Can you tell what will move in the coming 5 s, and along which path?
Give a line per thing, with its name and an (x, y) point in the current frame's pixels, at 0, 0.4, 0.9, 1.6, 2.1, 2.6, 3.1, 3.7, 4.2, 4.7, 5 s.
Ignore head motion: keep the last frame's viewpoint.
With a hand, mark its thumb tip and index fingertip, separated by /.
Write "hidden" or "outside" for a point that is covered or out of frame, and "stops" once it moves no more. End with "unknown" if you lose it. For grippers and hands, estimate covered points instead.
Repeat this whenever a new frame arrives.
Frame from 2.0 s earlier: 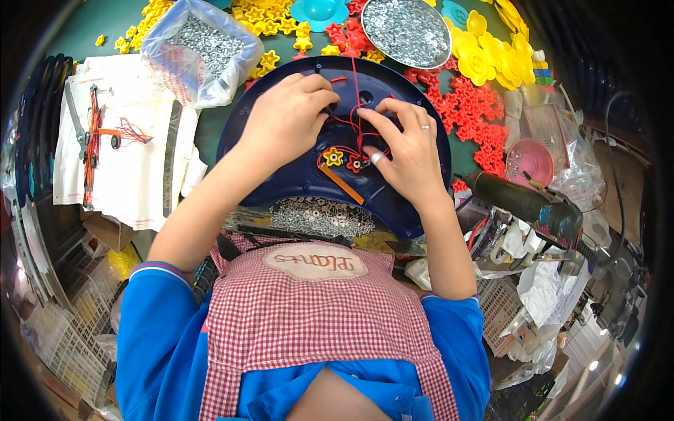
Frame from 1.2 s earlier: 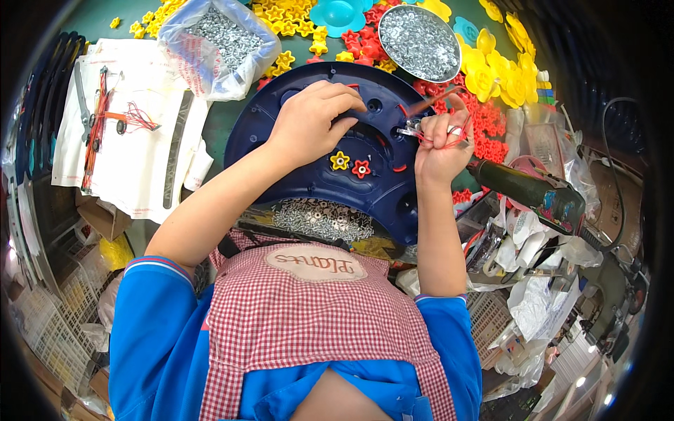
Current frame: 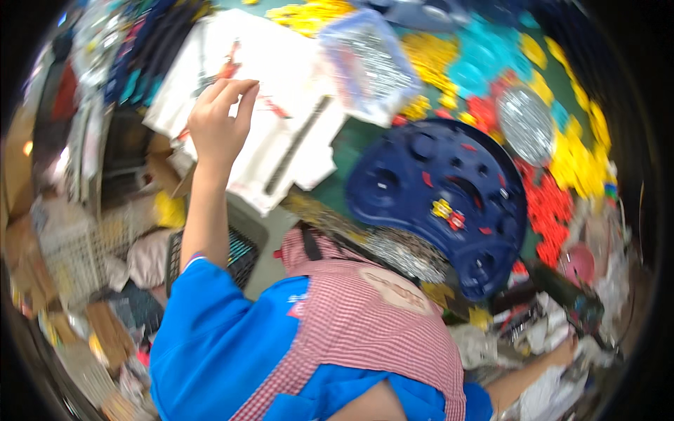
red and yellow wire harness with orange circuit board: (271, 106) (271, 106) (271, 106) (104, 103) (344, 142) (416, 174) (397, 178) (393, 179) (396, 183) (392, 184) (399, 177)
dark green electric screwdriver: (563, 293) (577, 275) (581, 275) (583, 283) (580, 295) (537, 264) (539, 271) (546, 280) (539, 281) (537, 263) (516, 257)
left hand: (255, 90)/(253, 86) (242, 95)/(244, 89) (222, 96)/(218, 88) (53, 122)/(57, 114) (143, 11)/outside (448, 197)/(452, 193) (447, 229)/(451, 218) (453, 217)/(464, 202) (455, 226)/(457, 217) (452, 221)/(456, 213) (429, 207)/(438, 197)
right hand: (571, 338)/(571, 339) (580, 306)/(588, 270) (582, 286)/(587, 246) (595, 313)/(604, 255) (579, 291)/(593, 260) (534, 293)/(546, 203) (543, 351)/(578, 232) (546, 348)/(576, 244) (519, 345)/(555, 236) (530, 333)/(552, 213) (495, 317)/(523, 209)

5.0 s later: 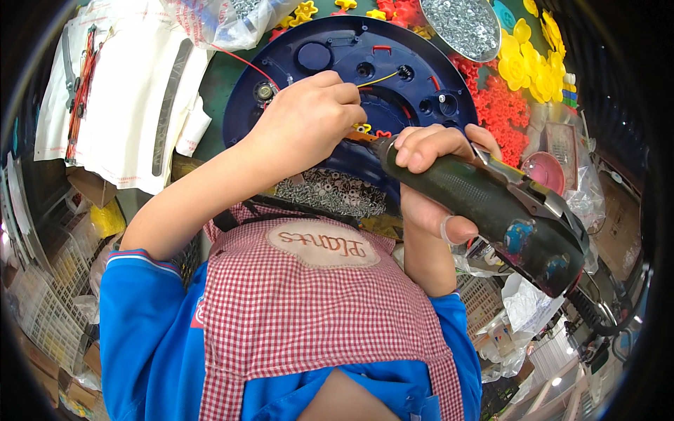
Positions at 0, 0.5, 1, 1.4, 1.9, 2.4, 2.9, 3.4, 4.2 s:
dark green electric screwdriver: (490, 205) (482, 219) (502, 231) (509, 230) (490, 211) (487, 219) (496, 220) (490, 225) (463, 169)
left hand: (345, 132)/(354, 118) (346, 129)/(346, 122) (357, 162)/(365, 148) (349, 146)/(352, 130) (339, 128)/(338, 122) (333, 131)/(344, 116) (335, 163)/(342, 152) (332, 162)/(338, 150) (325, 183)/(342, 141)
right hand: (464, 270)/(479, 121) (456, 280)/(476, 135) (511, 310)/(553, 167) (504, 308)/(540, 156) (457, 271)/(483, 124) (475, 278)/(479, 131) (511, 310)/(538, 141) (499, 324)/(520, 138) (454, 246)/(405, 59)

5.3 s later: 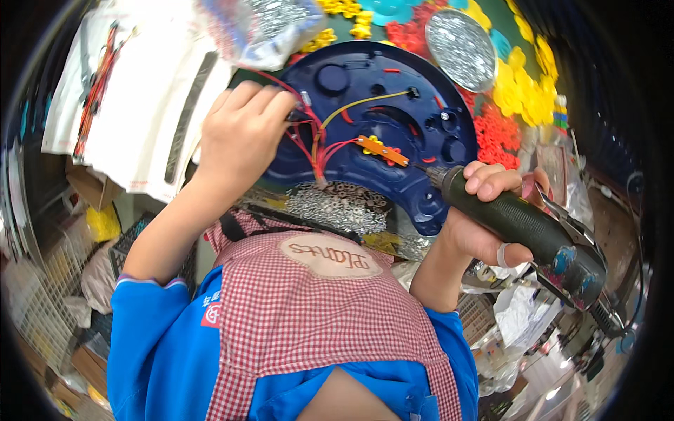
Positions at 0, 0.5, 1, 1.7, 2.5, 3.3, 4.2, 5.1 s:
navy blue plastic toy tray: (374, 128) (374, 128) (374, 128) (355, 146) (357, 140) stops
red and yellow wire harness with orange circuit board: (324, 147) (372, 154) (377, 154) (350, 165) (360, 161) stops
dark green electric screwdriver: (521, 226) (515, 236) (520, 235) (540, 205) (540, 245) (541, 233) (546, 199) (536, 224)
left hand: (291, 125)/(292, 105) (445, 127)/(450, 118) (443, 123)/(450, 115) (427, 142)/(444, 117) (421, 165)/(429, 154) (422, 157)/(443, 136) (419, 147)/(438, 129) (346, 171)/(345, 153)
right hand: (524, 285)/(540, 169) (508, 269)/(517, 177) (514, 273)/(530, 179) (542, 214)/(537, 145) (537, 306)/(573, 203) (540, 279)/(551, 189) (551, 247)/(564, 152) (380, 162)/(388, 151)

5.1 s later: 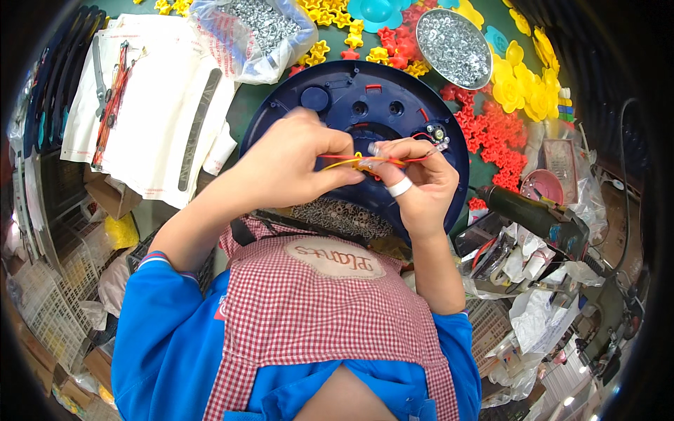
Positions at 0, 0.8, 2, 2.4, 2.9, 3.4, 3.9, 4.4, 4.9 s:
navy blue plastic toy tray: (358, 142) (358, 142) (358, 142) (358, 142) (358, 142) (359, 144) (304, 87) hidden hidden
red and yellow wire harness with orange circuit board: (363, 161) (386, 144) (387, 146) (387, 147) (390, 154) (378, 148) (312, 89) hidden hidden
left hand: (344, 174)/(341, 156) (363, 126)/(366, 113) (354, 124)/(360, 109) (354, 123)/(359, 108) (363, 124)/(372, 110) (306, 191)/(322, 174) (201, 181)/(205, 171) unknown
right hand: (374, 162)/(381, 151) (388, 130)/(381, 115) (410, 116)/(406, 102) (406, 114)/(393, 95) (425, 137)/(422, 125) (421, 142)/(420, 119) (511, 106)/(514, 99) (503, 92)/(512, 86) (505, 91)/(511, 86)

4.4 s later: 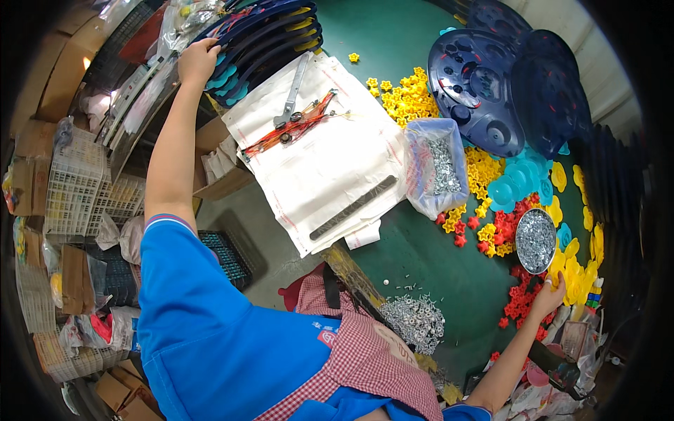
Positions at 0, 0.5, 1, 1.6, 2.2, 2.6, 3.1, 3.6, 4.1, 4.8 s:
navy blue plastic toy tray: (251, 19) (244, 25) stops
red and yellow wire harness with orange circuit board: (244, 17) (237, 26) (231, 28) stops
yellow plastic flower: (559, 276) (559, 276) (559, 276) (560, 278) (485, 309) (472, 325) (476, 317) (480, 322) (480, 322) hidden
turquoise plastic flower: hidden hidden hidden hidden (507, 179) (434, 257) (411, 254) (411, 254) (411, 254) hidden
navy blue plastic toy tray: (474, 89) (474, 89) (474, 89) (474, 89) (474, 89) (474, 89) (467, 111) (451, 96) (483, 239) (467, 266)
left hand: (222, 48)/(216, 39) (231, 58)/(220, 47) (202, 89)/(190, 90) (206, 99)/(199, 102) (492, 191)/(502, 187) (432, 262)/(446, 261) (420, 70)/(407, 48) (437, 68)/(441, 75) (504, 121)/(504, 118) (418, 219)/(424, 188)
right hand: (552, 278)/(561, 274) (554, 277)/(561, 274) (552, 275)/(558, 269) (556, 283)/(561, 278) (493, 313)/(496, 311) (469, 331)/(472, 328) (471, 321)/(475, 318) (486, 323)/(492, 319) (556, 345)/(549, 302) (479, 332)/(503, 322)

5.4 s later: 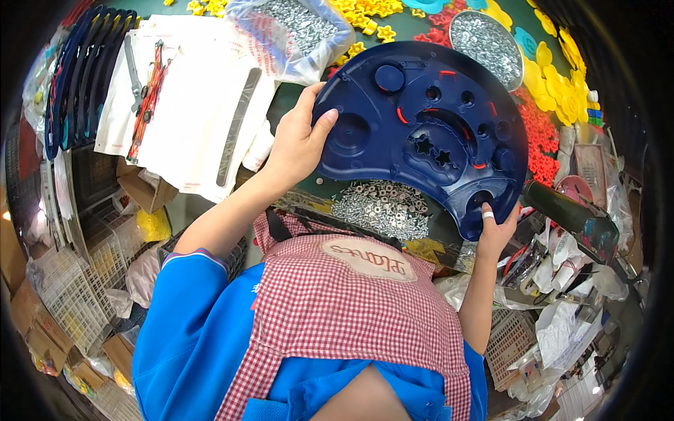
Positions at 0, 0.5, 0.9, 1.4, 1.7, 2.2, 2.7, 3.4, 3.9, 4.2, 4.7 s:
navy blue plastic toy tray: (427, 135) (416, 139) stops
left hand: (334, 111)/(326, 85) (322, 114)/(313, 88) (358, 21)/(355, 13) (398, 160)/(413, 155) (408, 165)/(418, 153) (405, 160)/(410, 146) (374, 212)/(377, 208) (407, 150)/(412, 142) (409, 146)/(406, 144) (410, 145)/(410, 139) (154, 84)/(152, 83)
right hand: (484, 202)/(509, 188) (483, 206)/(512, 187) (523, 129)/(525, 120) (510, 106)/(516, 98) (437, 174)/(441, 162) (430, 173)/(436, 163) (407, 210)/(409, 206) (435, 163)/(440, 159) (434, 165)/(440, 159) (455, 169)/(462, 161) (566, 220)/(570, 183)

